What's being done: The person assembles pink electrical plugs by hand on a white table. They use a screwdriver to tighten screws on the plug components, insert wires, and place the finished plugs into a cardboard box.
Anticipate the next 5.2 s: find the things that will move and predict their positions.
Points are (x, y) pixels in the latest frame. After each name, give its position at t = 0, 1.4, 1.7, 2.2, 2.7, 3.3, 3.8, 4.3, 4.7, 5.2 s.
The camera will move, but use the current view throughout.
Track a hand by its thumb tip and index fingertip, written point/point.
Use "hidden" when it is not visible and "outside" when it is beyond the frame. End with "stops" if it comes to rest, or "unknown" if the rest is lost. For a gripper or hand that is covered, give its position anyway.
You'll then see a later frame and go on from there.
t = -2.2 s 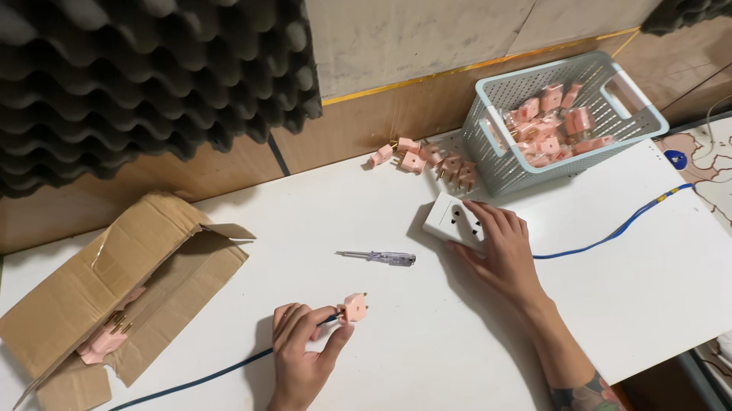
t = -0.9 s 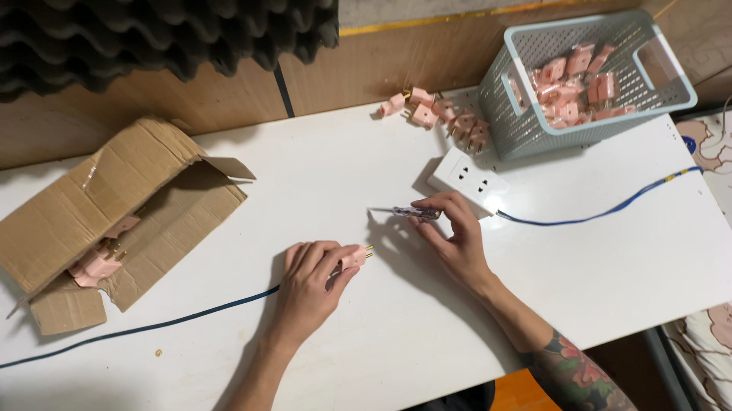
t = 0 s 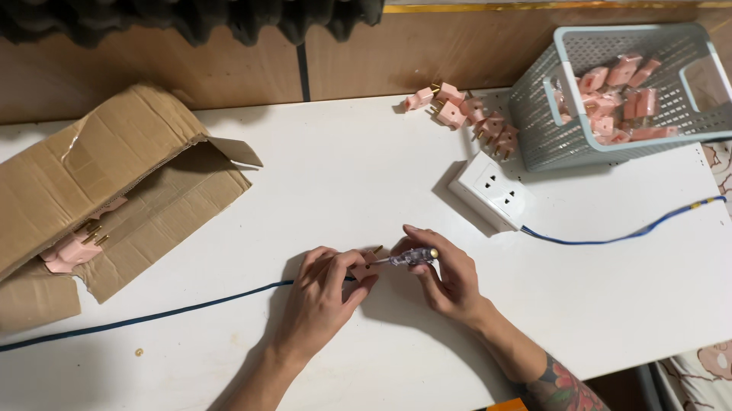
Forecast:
clear-handled tester screwdriver: (408, 258) (390, 275) (382, 270) (388, 279) (389, 282) (394, 286) (400, 292) (408, 289) (428, 221) (428, 229)
pink plug with blue cable: (363, 267) (370, 264) (367, 263) (371, 262) (371, 266) (372, 264) (374, 265) (374, 264) (356, 242) (354, 242)
pink plug cover: (364, 266) (370, 263) (367, 262) (371, 260) (371, 264) hidden hidden hidden (356, 241) (354, 240)
left hand: (371, 276)/(363, 261) (381, 275)/(371, 253) (380, 275)/(369, 254) (378, 275)/(370, 254) (376, 274)/(374, 260) (376, 272)/(375, 256) (373, 268)/(375, 251) (375, 270)/(376, 251) (349, 253)/(348, 234) (355, 252)/(353, 222)
right hand: (418, 265)/(408, 230) (391, 273)/(383, 254) (384, 270)/(376, 262) (397, 272)/(381, 255) (401, 274)/(385, 258) (386, 285)/(385, 270) (391, 281)/(388, 274) (403, 278)/(402, 267) (428, 218)/(446, 208) (430, 223)/(447, 210)

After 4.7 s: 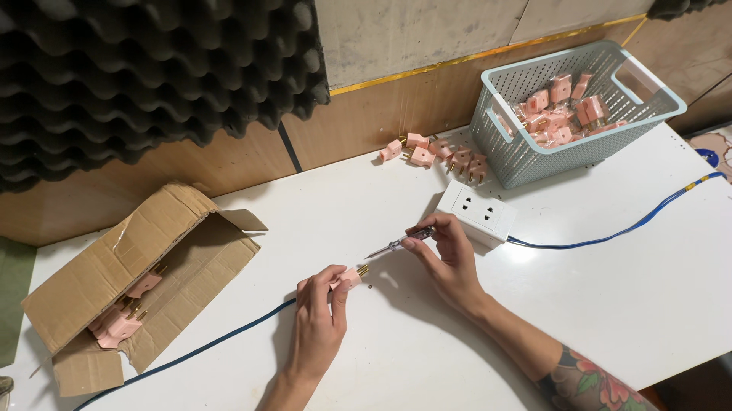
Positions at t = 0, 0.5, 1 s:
clear-handled tester screwdriver: (401, 242) (404, 250) (396, 267)
pink plug with blue cable: (349, 277) (347, 278) (322, 270)
pink plug cover: (349, 276) (347, 277) (322, 269)
left hand: (343, 288)/(341, 272) (352, 288)/(343, 259) (330, 278)/(312, 257)
right hand: (408, 242)/(421, 230) (411, 247)/(423, 232) (395, 269)/(401, 255)

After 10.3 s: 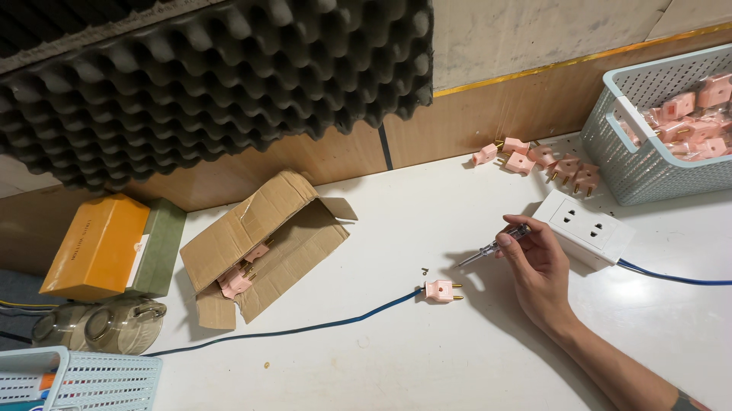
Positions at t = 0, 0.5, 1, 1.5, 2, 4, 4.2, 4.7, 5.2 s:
clear-handled tester screwdriver: (494, 245) (494, 245) (496, 244) (513, 235) (498, 245) (497, 242) (492, 240) (509, 252) (447, 347)
right hand: (505, 239)/(507, 217) (505, 237)/(508, 216) (506, 236)/(510, 215) (504, 238)/(506, 222) (499, 240)/(504, 222) (502, 231)/(505, 210) (494, 236)/(498, 215) (521, 247)/(522, 218) (446, 373)/(441, 352)

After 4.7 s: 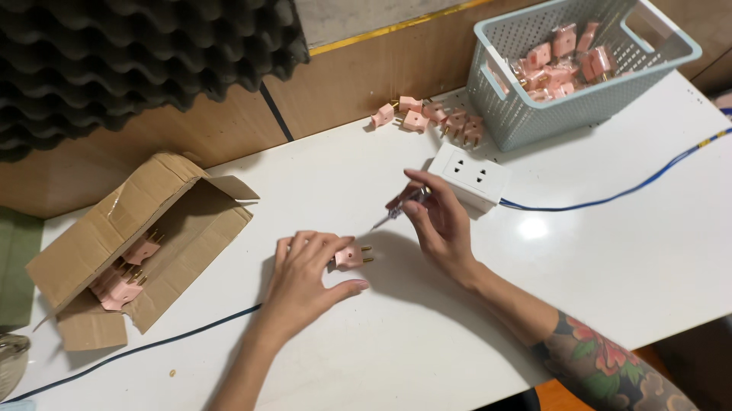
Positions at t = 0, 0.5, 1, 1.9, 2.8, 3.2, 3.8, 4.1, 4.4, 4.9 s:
clear-handled tester screwdriver: (398, 210) (351, 313) (319, 306) (378, 245) (357, 257) stops
pink plug cover: (350, 256) (347, 261) (343, 265) (312, 266) hidden hidden hidden hidden hidden hidden
left hand: (365, 284)/(353, 240) (357, 267)/(346, 253) (350, 268)/(340, 258) (339, 262)/(328, 242) (359, 271)/(348, 263) stops
right hand: (408, 203)/(406, 175) (352, 338)/(344, 320) (320, 333)/(306, 338) (392, 246)/(391, 223) (362, 258)/(353, 246) (372, 261)/(359, 246) (374, 258)/(360, 242) (367, 266)/(356, 246) (368, 264)/(357, 244) (368, 257)/(357, 239)

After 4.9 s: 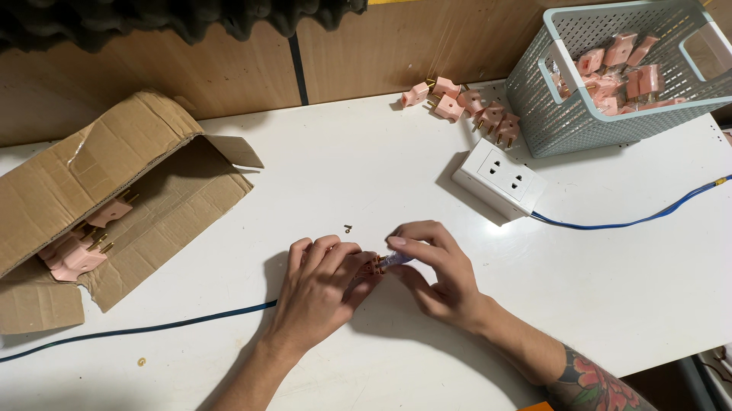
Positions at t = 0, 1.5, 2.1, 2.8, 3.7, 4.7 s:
right hand: (400, 262)/(398, 243) (408, 253)/(406, 237) (403, 258)/(401, 235) (403, 257)/(402, 233) (413, 253)/(404, 233) (404, 252)/(401, 218)

